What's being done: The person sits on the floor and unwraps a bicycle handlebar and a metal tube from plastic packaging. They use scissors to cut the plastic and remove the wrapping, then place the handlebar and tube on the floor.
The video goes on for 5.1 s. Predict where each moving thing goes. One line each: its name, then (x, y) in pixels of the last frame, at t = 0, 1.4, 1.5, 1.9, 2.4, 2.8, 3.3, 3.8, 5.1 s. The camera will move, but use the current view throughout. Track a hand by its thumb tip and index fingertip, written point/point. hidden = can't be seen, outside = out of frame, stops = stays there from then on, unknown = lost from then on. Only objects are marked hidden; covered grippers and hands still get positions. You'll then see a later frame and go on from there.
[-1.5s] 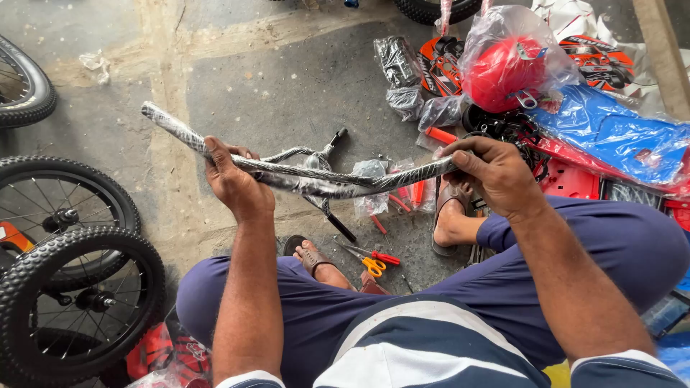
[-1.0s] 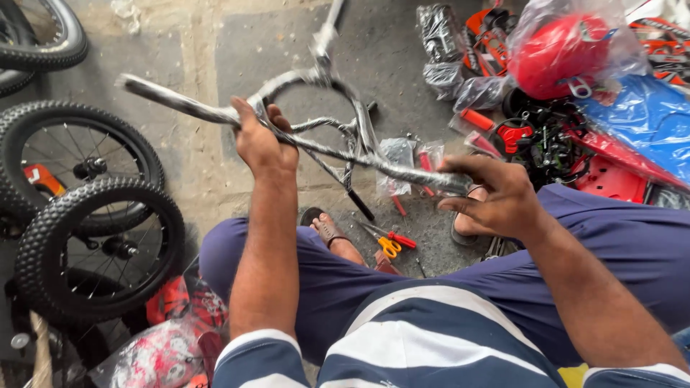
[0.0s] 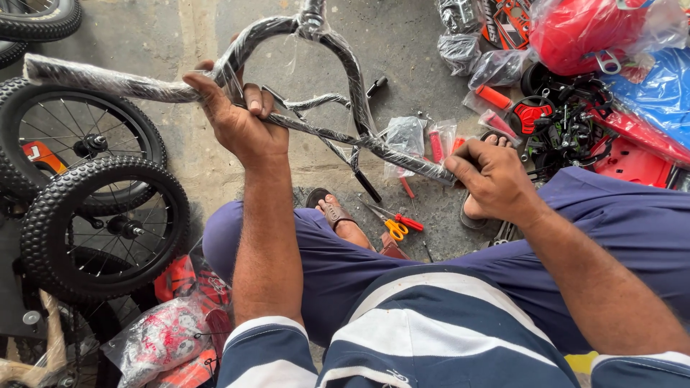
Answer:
plastic-wrapped black handlebar: (313, 129) (388, 145) (410, 135) (445, 141) (425, 159) (424, 172) (381, 189) (358, 194) (373, 167)
left hand: (188, 88)/(209, 65) (304, 90)/(332, 94) (343, 100)/(363, 108) (430, 142)/(431, 130) (430, 146)/(430, 134) (431, 155)/(431, 142) (382, 160)/(391, 153) (358, 153)/(368, 153) (363, 130)/(377, 106)
right hand: (451, 162)/(454, 163) (431, 182)/(473, 126) (443, 169)/(448, 140) (421, 176)/(432, 169) (435, 183)/(436, 163) (453, 123)/(446, 119) (403, 125)/(405, 124) (371, 126)/(353, 127) (405, 136)/(394, 124)

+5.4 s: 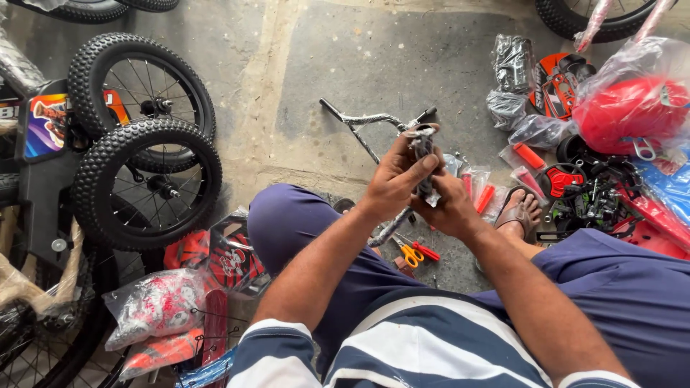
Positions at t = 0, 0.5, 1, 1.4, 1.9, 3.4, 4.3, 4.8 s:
plastic-wrapped black handlebar: (423, 183) (424, 185) (438, 173) (415, 186) (401, 186) (429, 188) (421, 217) (434, 202)
left hand: (431, 160)/(437, 129) (416, 147)/(410, 151) (435, 174)/(418, 182) (420, 158)/(397, 162) (487, 232)/(489, 233) (441, 145)/(430, 155) (428, 151)/(429, 167) (438, 160)/(436, 174)
right hand: (413, 200)/(419, 184) (404, 201)/(421, 203) (428, 181)/(444, 184) (405, 195)/(425, 195) (401, 196)/(415, 191) (417, 187)/(424, 181) (422, 204)/(418, 194) (417, 197)/(428, 194)

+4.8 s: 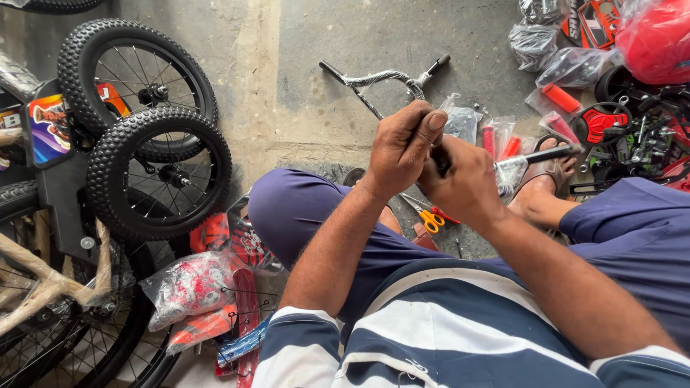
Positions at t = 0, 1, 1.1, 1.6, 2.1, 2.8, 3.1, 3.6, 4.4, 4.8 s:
plastic-wrapped black handlebar: (440, 164) (437, 197) (442, 205) (427, 168) (438, 171) (435, 173) (415, 212) (459, 172) (437, 181) (445, 177)
scrap of clear plastic wrap: hidden hidden hidden hidden hidden hidden hidden (409, 156) (439, 153) (378, 125)
left hand: (438, 118)/(438, 133) (465, 139)/(463, 151) (470, 140)/(466, 151) (367, 93)/(380, 92) (425, 153)/(421, 150) (452, 183)/(443, 177) (446, 199)/(442, 194) (408, 163)/(405, 160) (427, 133)/(438, 152) (422, 128)/(425, 135)
right hand: (422, 159)/(434, 155) (427, 171)/(420, 172) (417, 176)/(413, 180) (430, 192)/(433, 181) (432, 190)/(440, 178) (427, 202)/(429, 188) (419, 228)/(421, 213) (447, 183)/(455, 172) (457, 153)/(459, 145) (448, 153)/(458, 146)

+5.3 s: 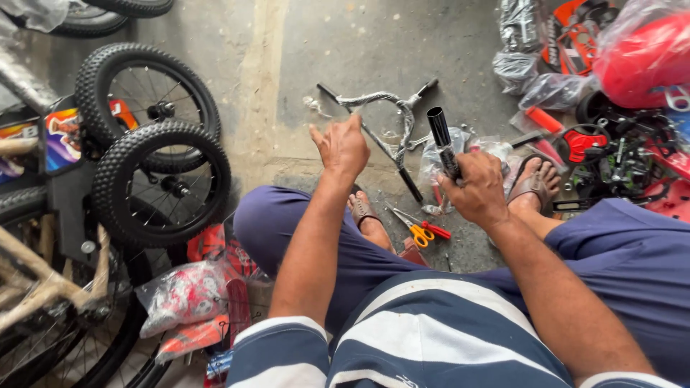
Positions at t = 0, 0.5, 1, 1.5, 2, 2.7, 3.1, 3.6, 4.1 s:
plastic-wrapped black handlebar: (450, 164) (449, 162) (445, 156) (459, 166) (436, 175) (440, 171) (435, 161) (478, 167) (500, 133)
left hand: (354, 141)/(358, 117) (441, 157)/(435, 143) (446, 180)/(437, 179) (430, 175)/(422, 172) (418, 165)/(412, 169) (431, 192)/(435, 182) (451, 187)/(441, 190) (421, 183)/(412, 199) (415, 152)/(407, 147)
right hand: (438, 176)/(454, 169) (439, 175)/(450, 165) (443, 173)/(452, 161) (409, 200)/(408, 185) (426, 184)/(437, 173) (443, 182)/(443, 167) (442, 184)/(441, 171) (480, 141)/(510, 129) (636, 98)/(608, 109)

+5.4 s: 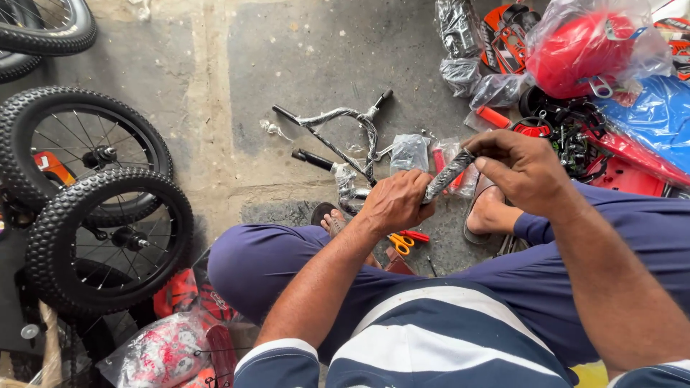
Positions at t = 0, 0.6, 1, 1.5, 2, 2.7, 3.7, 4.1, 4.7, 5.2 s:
plastic-wrapped black handlebar: (429, 192) (438, 203) (434, 201) (427, 195) (420, 192) (420, 188) (417, 177) (422, 178) (412, 185) (408, 185)
left hand: (430, 201)/(426, 185) (435, 217)/(440, 190) (435, 210)/(434, 187) (424, 205)/(419, 191) (421, 201)/(413, 187) (421, 192)/(412, 184) (420, 188)/(406, 174) (424, 191)/(409, 180) (413, 197)/(409, 179) (409, 199)/(404, 181)
right hand: (480, 162)/(469, 146) (486, 175)/(482, 149) (485, 166)/(477, 150) (487, 154)/(484, 148) (474, 158)/(478, 146) (468, 154)/(470, 144) (457, 163)/(457, 145) (467, 149)/(461, 147) (468, 155)/(453, 146) (455, 175)/(446, 167)

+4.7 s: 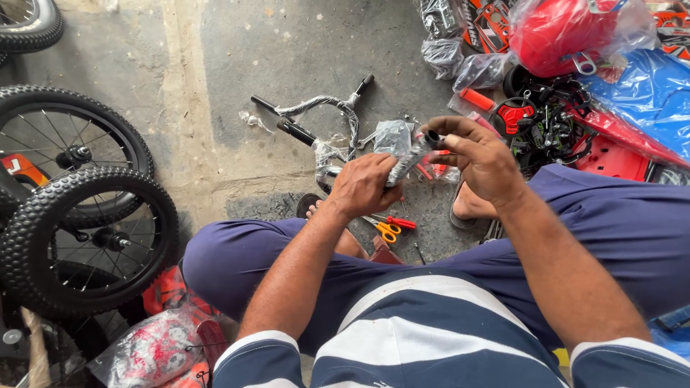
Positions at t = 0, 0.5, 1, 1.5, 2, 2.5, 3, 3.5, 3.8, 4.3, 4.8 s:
plastic-wrapped black handlebar: (396, 175) (391, 175) (392, 183) (389, 195) (400, 206) (414, 179) (409, 167) (409, 167) (399, 168) (389, 172) (398, 172)
left hand: (397, 186)/(393, 169) (393, 189)/(388, 170) (394, 199)/(395, 179) (395, 210)/(396, 192) (398, 219)/(401, 202) (432, 189)/(403, 178) (426, 179)/(415, 156) (411, 170)/(416, 159) (399, 155)/(406, 157) (369, 124)/(369, 128) (384, 174)/(387, 165)
right hand: (450, 141)/(435, 133) (438, 163)/(428, 154) (425, 165)/(426, 153) (440, 193)/(428, 185) (439, 191)/(420, 183) (450, 186)/(442, 133) (420, 180)/(422, 152) (413, 184)/(414, 144) (389, 196)/(397, 152) (387, 189)/(378, 193) (401, 157)/(408, 162)

